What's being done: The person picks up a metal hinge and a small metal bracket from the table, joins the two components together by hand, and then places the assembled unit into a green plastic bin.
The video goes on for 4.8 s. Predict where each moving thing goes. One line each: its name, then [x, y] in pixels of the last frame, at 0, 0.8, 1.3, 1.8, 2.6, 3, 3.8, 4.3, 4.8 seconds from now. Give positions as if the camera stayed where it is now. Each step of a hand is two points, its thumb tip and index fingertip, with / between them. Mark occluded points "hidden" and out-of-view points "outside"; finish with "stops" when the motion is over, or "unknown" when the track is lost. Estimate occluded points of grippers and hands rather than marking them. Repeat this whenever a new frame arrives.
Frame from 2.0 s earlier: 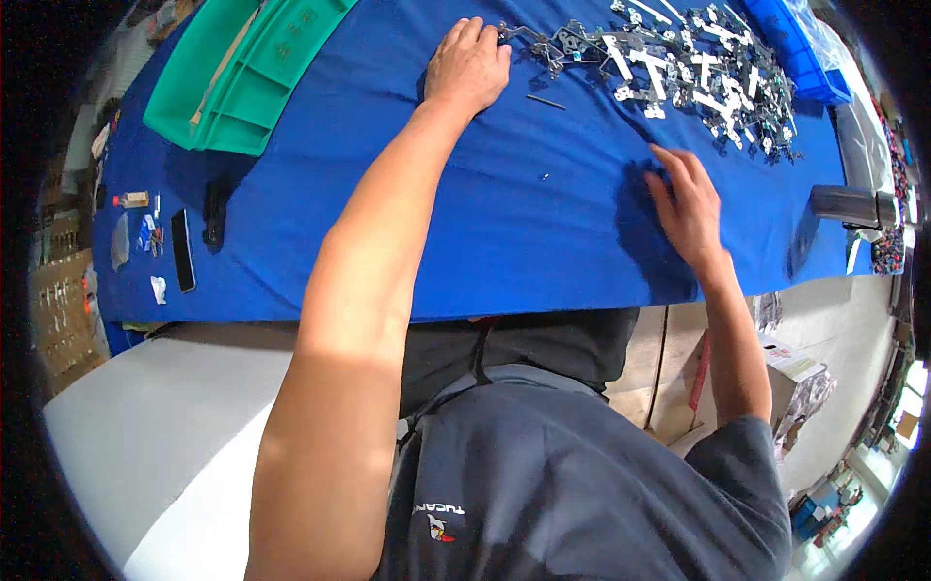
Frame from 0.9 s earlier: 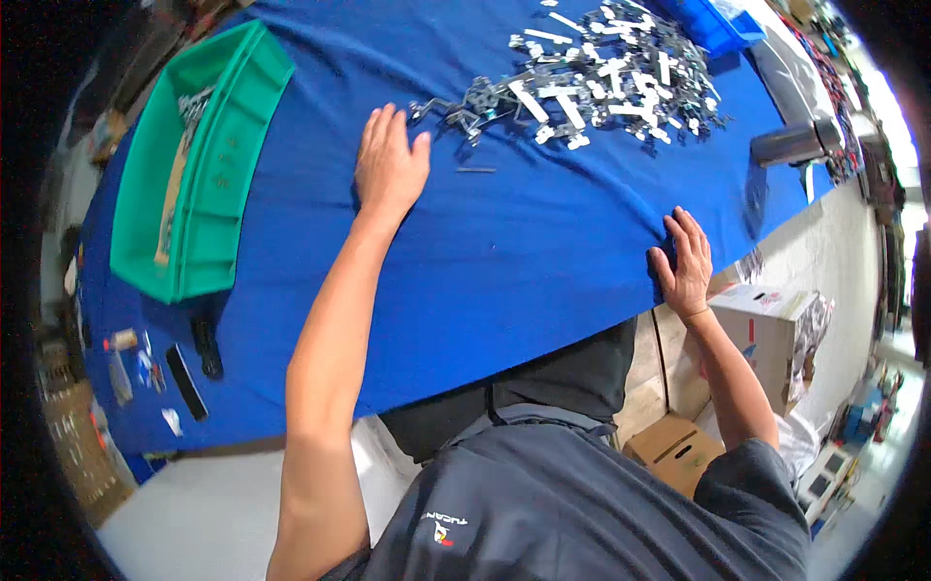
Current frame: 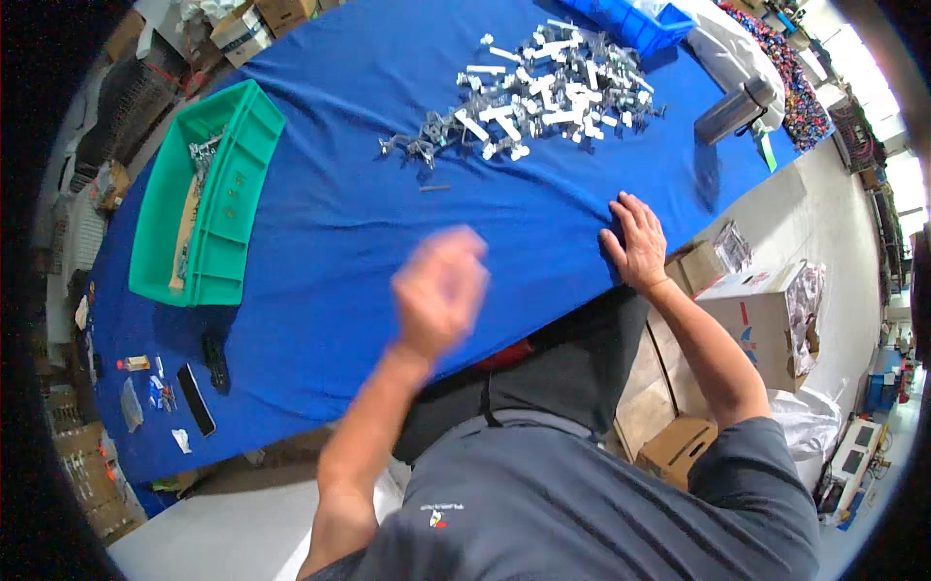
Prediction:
bent metal hinge bracket: [397, 141] [397, 141] [397, 141] [397, 141] [397, 141] [416, 157] [358, 149] [370, 162] [378, 188]
thin metal pin: [433, 189] [433, 189] [433, 189] [433, 189] [430, 202] [428, 208] [399, 195] [407, 175] [416, 155]
left hand: [476, 263]/[475, 246] [552, 300]/[543, 283] [538, 314]/[523, 296] [519, 363]/[496, 362] [425, 179]/[425, 167] [403, 164]/[406, 143] [362, 155]/[365, 148] [368, 153]/[370, 156] [374, 181]/[369, 165]
right hand: [605, 231]/[616, 202] [596, 227]/[608, 200] [588, 228]/[599, 199] [602, 229]/[612, 203] [450, 214]/[443, 206] [449, 215]/[448, 209] [411, 198]/[402, 196] [413, 175]/[407, 181] [419, 172]/[420, 179]

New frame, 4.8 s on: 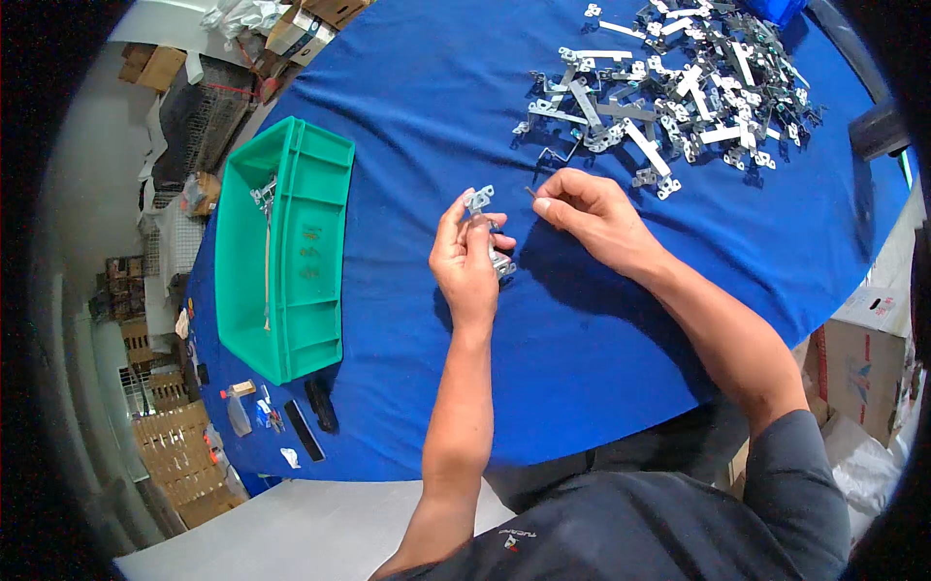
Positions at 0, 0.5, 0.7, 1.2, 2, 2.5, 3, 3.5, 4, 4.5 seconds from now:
bent metal hinge bracket: [486, 225] [500, 214] [502, 212] [499, 207] [518, 200] [514, 208] [535, 230] [515, 223] [529, 224] [520, 221]
thin metal pin: [532, 193] [534, 201] [534, 202] [542, 196] [541, 198] [535, 202] [537, 214] [540, 213] [544, 211] hidden
left hand: [481, 216]/[471, 191] [486, 205]/[488, 184] [486, 206]/[493, 189] [485, 209]/[490, 194] [501, 200]/[510, 187] [500, 217]/[503, 201] [533, 236]/[523, 222] [512, 225]/[500, 215] [526, 230]/[518, 216] [515, 229]/[503, 216]

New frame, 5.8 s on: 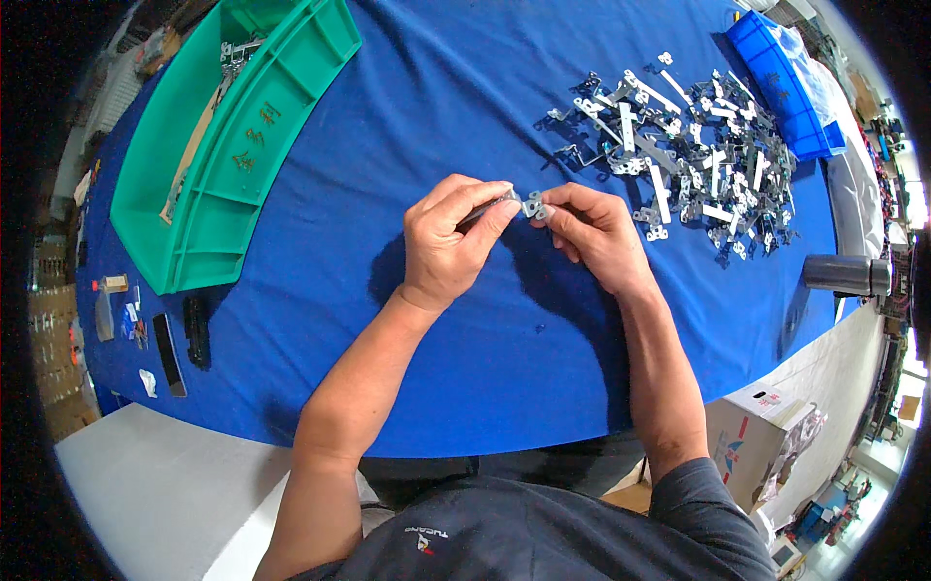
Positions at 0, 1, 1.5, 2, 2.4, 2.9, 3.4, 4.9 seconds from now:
left hand: [510, 203]/[506, 186] [510, 208]/[506, 190] [507, 203]/[503, 188] [518, 208]/[512, 193] [520, 214]/[516, 198] [511, 203]/[505, 190] [520, 217]/[516, 200] [520, 218]/[519, 206]
right hand: [544, 208]/[533, 210] [545, 206]/[534, 206] [545, 205]/[535, 204] [544, 210]/[536, 208] [546, 203]/[533, 201] [541, 208]/[532, 209] [544, 208]/[532, 203] [566, 182]/[555, 189]

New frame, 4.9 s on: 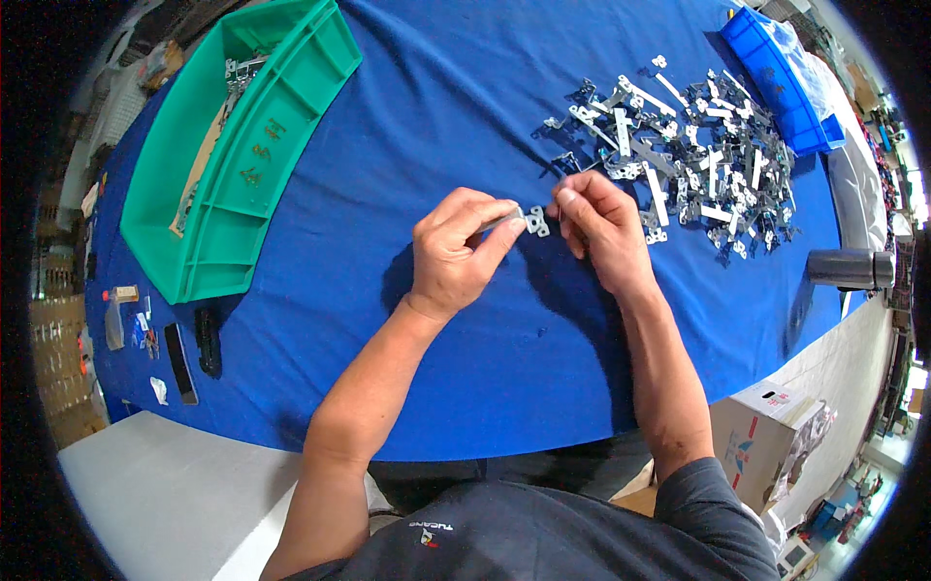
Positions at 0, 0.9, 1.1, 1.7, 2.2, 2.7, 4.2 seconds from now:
left hand: [519, 225]/[517, 214] [522, 229]/[521, 217] [510, 216]/[507, 204] [515, 221]/[514, 206] [512, 221]/[510, 207] [504, 212]/[501, 199] [514, 209]/[507, 204]
right hand: [563, 189]/[553, 196] [542, 213]/[531, 214] [555, 199]/[544, 200] [543, 211]/[531, 203] [563, 188]/[552, 195] [542, 214]/[533, 217] [544, 216]/[533, 216]

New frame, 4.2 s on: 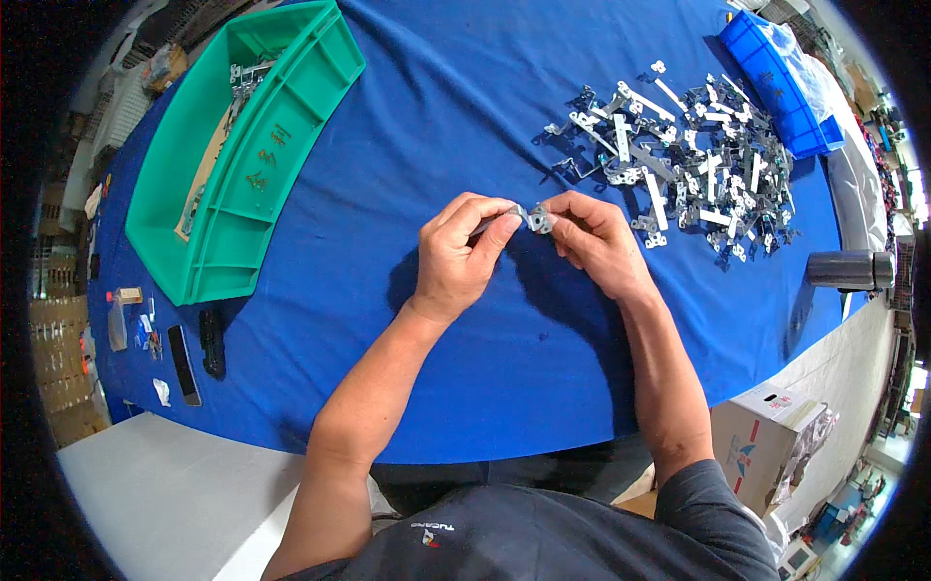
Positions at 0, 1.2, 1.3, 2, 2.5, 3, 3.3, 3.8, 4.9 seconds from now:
bent metal hinge bracket: [521, 214] [514, 212] [514, 211] [520, 207] [522, 210] [529, 225] [530, 225] [504, 200] [506, 203]
left hand: [516, 215]/[509, 210] [507, 212]/[502, 204] [510, 212]/[505, 204] [519, 216]/[511, 198] [519, 215]/[511, 205] [531, 230]/[523, 221] [526, 229]/[520, 217] [497, 200]/[490, 202] [503, 207]/[497, 211]

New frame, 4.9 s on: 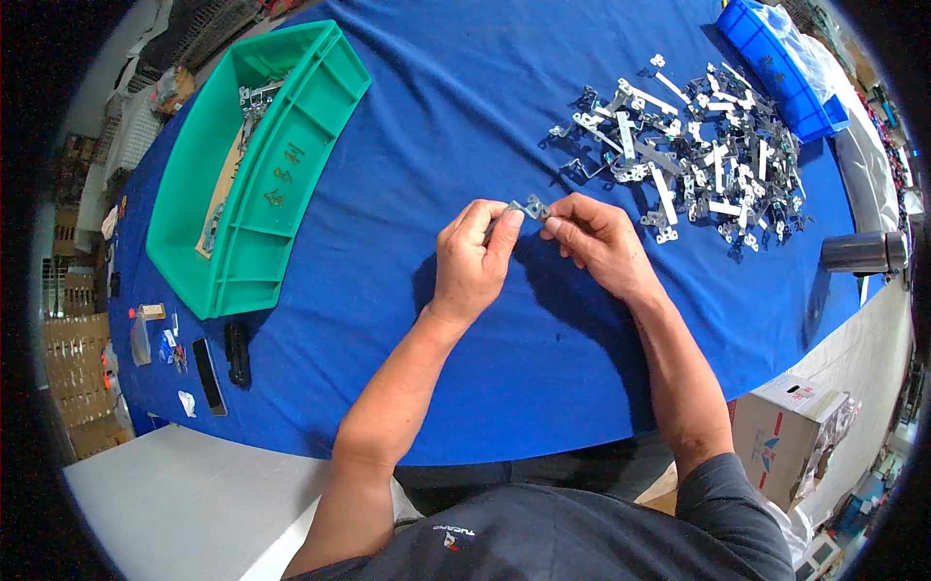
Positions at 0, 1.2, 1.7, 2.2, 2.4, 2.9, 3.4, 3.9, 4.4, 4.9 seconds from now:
thin metal pin: [543, 219] hidden [558, 205] [544, 217] [544, 217] [543, 217] [543, 216] [546, 218] [553, 210] [543, 219]
left hand: [515, 211]/[510, 215] [520, 213]/[513, 213] [532, 225]/[525, 221] [516, 211]/[512, 212] [519, 215]/[514, 213] [529, 220]/[523, 218] [515, 211]/[510, 210] [520, 214]/[515, 212] [532, 225]/[525, 221] [518, 213]/[513, 212]
right hand: [552, 221]/[546, 225] [551, 220]/[548, 217] [564, 205]/[560, 200] [551, 223]/[547, 218] [550, 223]/[544, 206] [548, 224]/[547, 215] [552, 220]/[545, 218] [551, 225]/[548, 221] [556, 211]/[554, 207] [551, 222]/[547, 221]

